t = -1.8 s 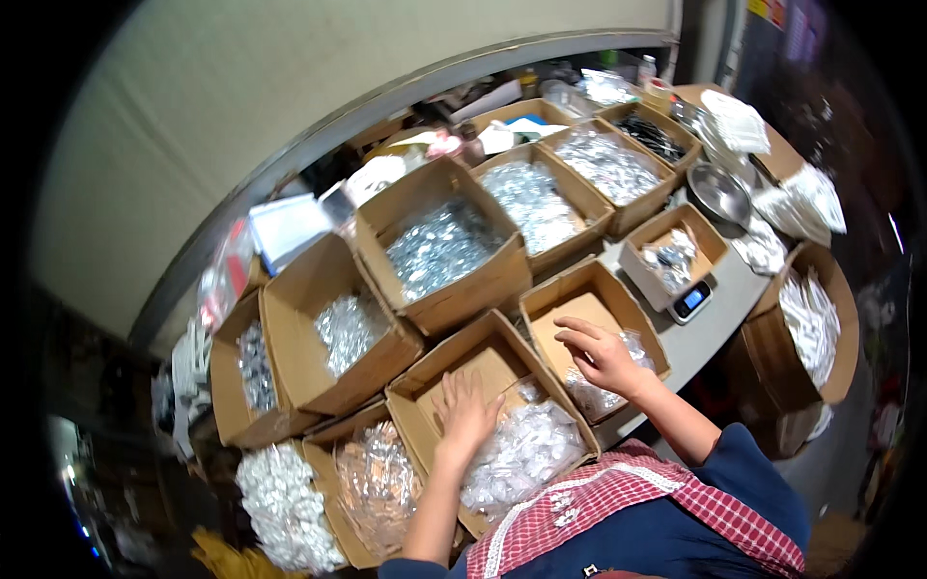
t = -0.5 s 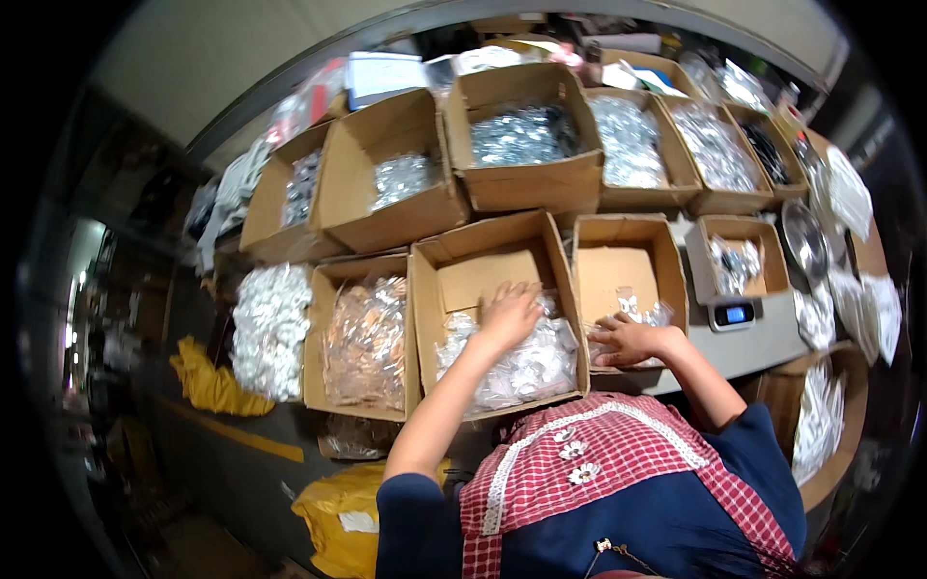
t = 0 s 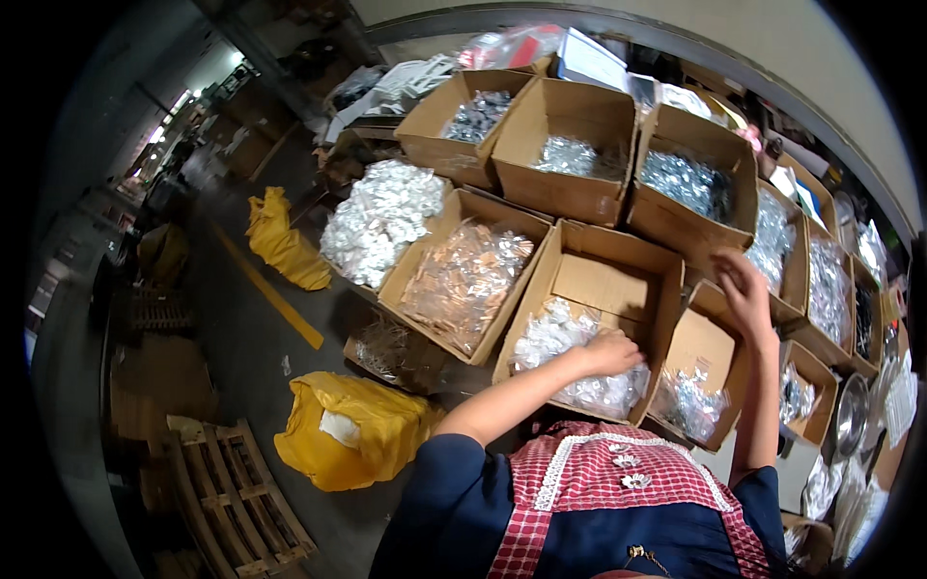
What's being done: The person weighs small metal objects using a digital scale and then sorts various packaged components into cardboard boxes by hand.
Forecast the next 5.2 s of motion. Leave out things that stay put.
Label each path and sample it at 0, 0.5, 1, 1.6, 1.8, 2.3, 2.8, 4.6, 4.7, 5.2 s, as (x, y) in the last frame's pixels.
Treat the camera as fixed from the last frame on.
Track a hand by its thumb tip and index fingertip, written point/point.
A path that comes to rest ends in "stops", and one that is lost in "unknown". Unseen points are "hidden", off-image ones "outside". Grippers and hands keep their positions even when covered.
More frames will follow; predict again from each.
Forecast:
tall cardboard box with red print: (692, 185) (691, 182) (693, 184) (695, 184) (692, 183) (695, 183) (694, 184) (686, 199) (686, 199) (695, 216)
heap of bagged blue-silver metal parts: (687, 185) (687, 185) (687, 185) (687, 185) (687, 185) (687, 185) (687, 185) (687, 202) (686, 203) (701, 206)
left hand: (640, 359)/(628, 360) (634, 347)/(622, 349) (612, 298)/(617, 298) (640, 272)/(645, 267) (631, 280)/(638, 275) (613, 305)/(619, 305) (615, 303)/(621, 303) (674, 121)/(673, 118) (675, 121)/(675, 118) (685, 121)/(687, 122)
right hand: (718, 278)/(715, 260) (684, 263)/(694, 227) (675, 267)/(688, 241) (676, 262)/(688, 237) (674, 264)/(687, 237) (674, 268)/(688, 234) (676, 269)/(689, 237) (660, 303)/(671, 281) (660, 306)/(670, 284) (645, 324)/(656, 297)

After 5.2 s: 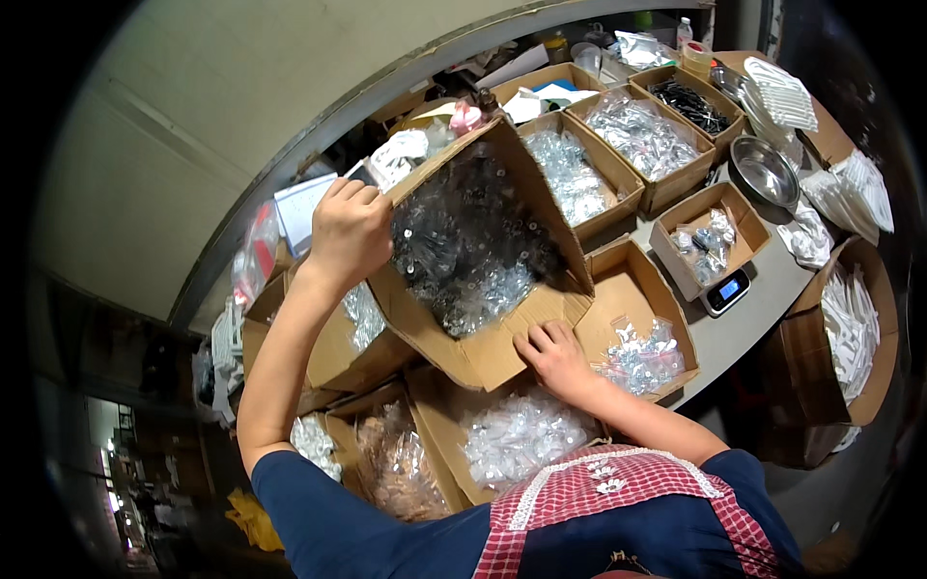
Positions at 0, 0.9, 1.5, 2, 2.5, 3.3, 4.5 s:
tall cardboard box with red print: (475, 258) (483, 276) (477, 287) (451, 321) (473, 287) (470, 353) (381, 395)
heap of bagged blue-silver metal parts: (471, 246) (512, 315) (538, 357) (516, 403) (532, 396) hidden (496, 365)
left hand: (379, 215)/(380, 216) (430, 335)/(423, 340) (432, 406)/(427, 404) (420, 404)/(422, 411) (427, 414)/(430, 393) (417, 493)/(415, 483) (406, 451)/(390, 442)
right hand: (538, 361)/(522, 338) (547, 389)/(526, 368) (530, 378)/(508, 361) (618, 351)/(619, 345) (588, 234)/(569, 236) (590, 261)/(574, 270) (527, 255)/(507, 217)

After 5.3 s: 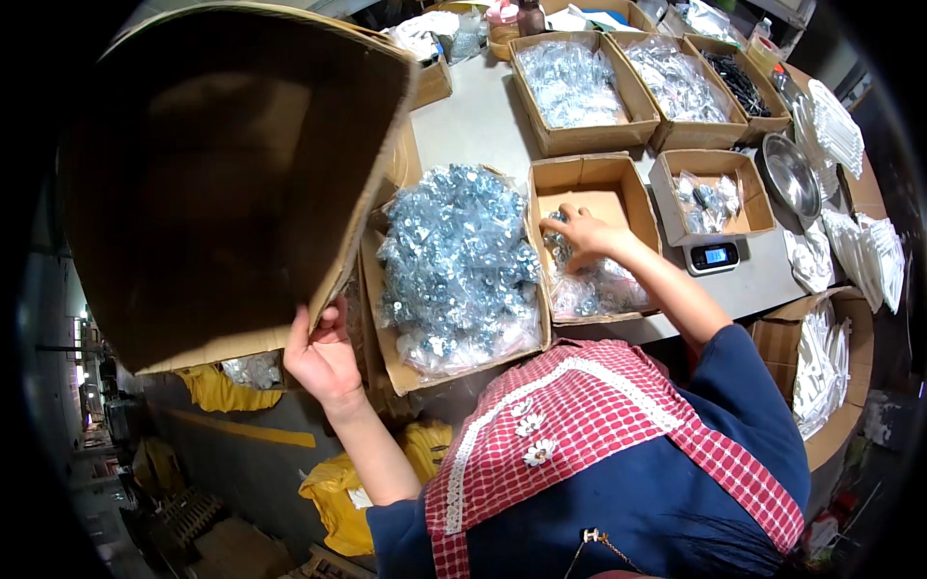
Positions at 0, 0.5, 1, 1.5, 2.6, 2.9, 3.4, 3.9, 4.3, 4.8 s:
tall cardboard box with red print: (232, 181) (191, 372) (312, 553) outside outside hidden hidden hidden hidden hidden
left hand: (298, 311)/(306, 295) (305, 450)/(301, 432) (421, 561)/(407, 549) outside/(477, 577) outside unknown
right hand: (575, 269)/(542, 226) (561, 162)/(521, 124) (448, 233)/(426, 224) (445, 156)/(425, 145) (508, 503)/(508, 498) (509, 553)/(509, 546) (547, 533)/(546, 526) (646, 455)/(643, 453) (629, 366)/(629, 335) (507, 281)/(475, 192)

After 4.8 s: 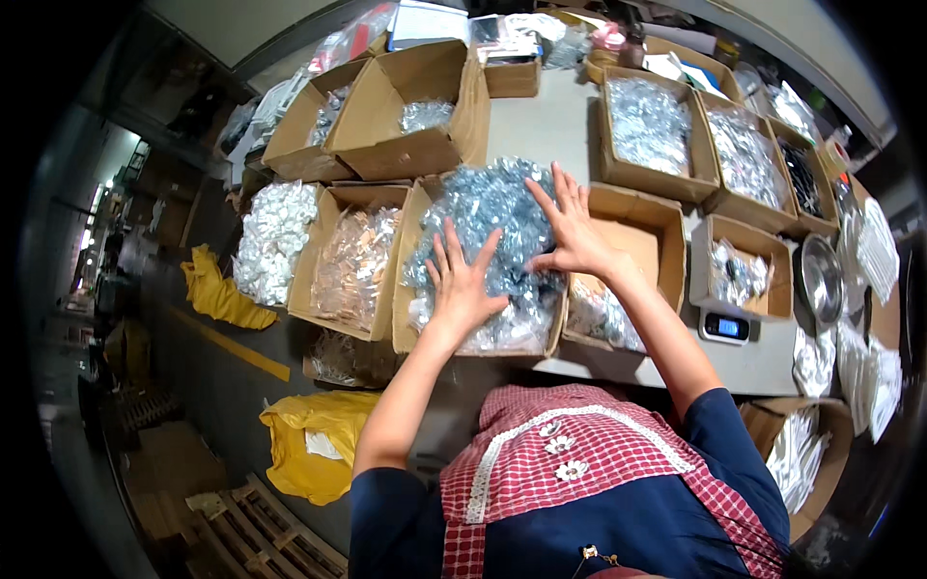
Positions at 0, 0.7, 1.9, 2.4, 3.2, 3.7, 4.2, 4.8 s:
heap of bagged blue-silver metal parts: (490, 232) (488, 239) (470, 229) (474, 232) (476, 230) (473, 229) (468, 230) (482, 235)
left hand: (502, 301)/(498, 232) (436, 259)/(432, 229) (447, 323)/(478, 291) (467, 317)/(483, 289) (453, 238)/(440, 185) (473, 315)/(480, 293) (395, 184)/(394, 187) (444, 220)/(441, 202)
right hand: (531, 265)/(530, 182) (482, 224)/(469, 201) (513, 284)/(508, 271) (528, 207)/(497, 180) (538, 210)/(546, 192) (545, 222)/(536, 202) (524, 319)/(526, 311) (528, 213)/(512, 195)

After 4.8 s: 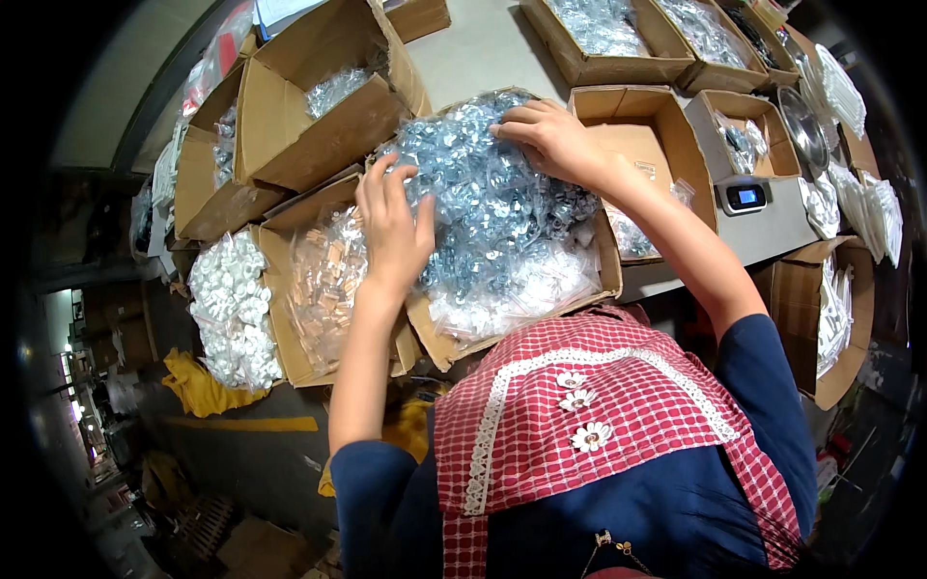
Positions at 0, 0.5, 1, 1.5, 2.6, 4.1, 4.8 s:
heap of bagged blue-silver metal parts: (485, 188) (470, 185) (466, 181) (466, 188) stops
small cardboard box with a few clear packets: (645, 174) (645, 174) (645, 174) (645, 174) (645, 174) (645, 174) (661, 221)
left hand: (425, 190)/(413, 171) (473, 302)/(477, 282) (456, 291)/(449, 274) (313, 205)/(303, 180) (470, 286)/(456, 198) (396, 253)/(360, 220) (421, 313)/(404, 287)
right hand: (519, 144)/(494, 130) (556, 163)/(527, 149) (571, 212)/(551, 174) (534, 159)/(516, 135) (526, 245)/(467, 225) (599, 171)/(598, 143) (670, 277)/(678, 260)

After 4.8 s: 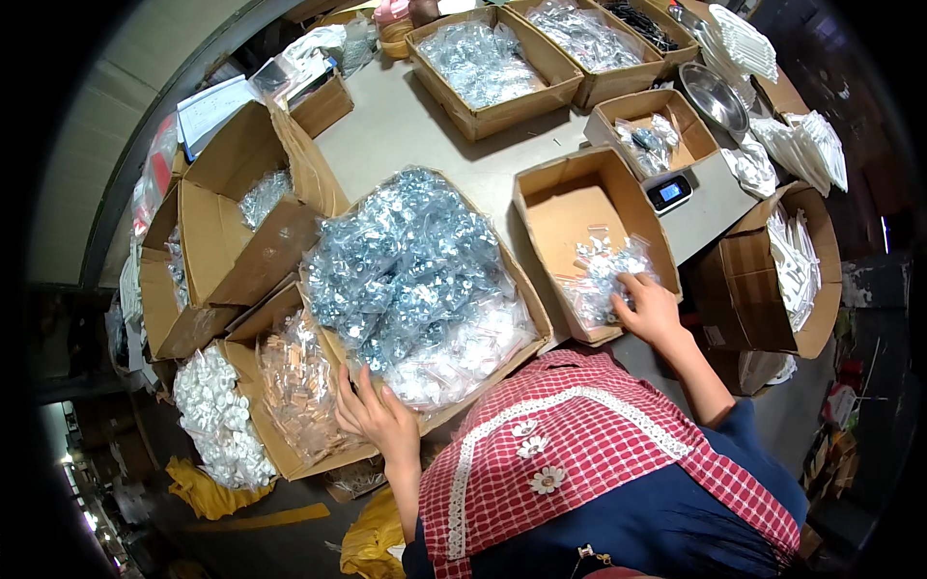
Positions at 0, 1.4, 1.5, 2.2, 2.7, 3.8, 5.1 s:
heap of bagged blue-silver metal parts: (403, 265) (416, 267) (417, 266) (414, 261) (464, 272) (422, 179) (412, 151)
wide cardboard box with bagged white parts: (423, 301) (444, 300) (445, 299) (433, 302) (474, 310) (435, 225) (439, 191)
small cardboard box with a few clear packets: (595, 246) (620, 254) stops
left hand: (385, 389)/(363, 369) (383, 373)/(363, 348) (384, 373)/(364, 347) (378, 353)/(340, 318) (394, 352)/(378, 303) (368, 271)/(365, 233) (442, 288)/(440, 292)
right hand: (615, 298)/(621, 279) (556, 289)/(559, 276) (557, 289)/(561, 278) (537, 316)/(538, 251) (569, 344)/(582, 297) (528, 225)/(523, 176) (491, 246)/(506, 247)

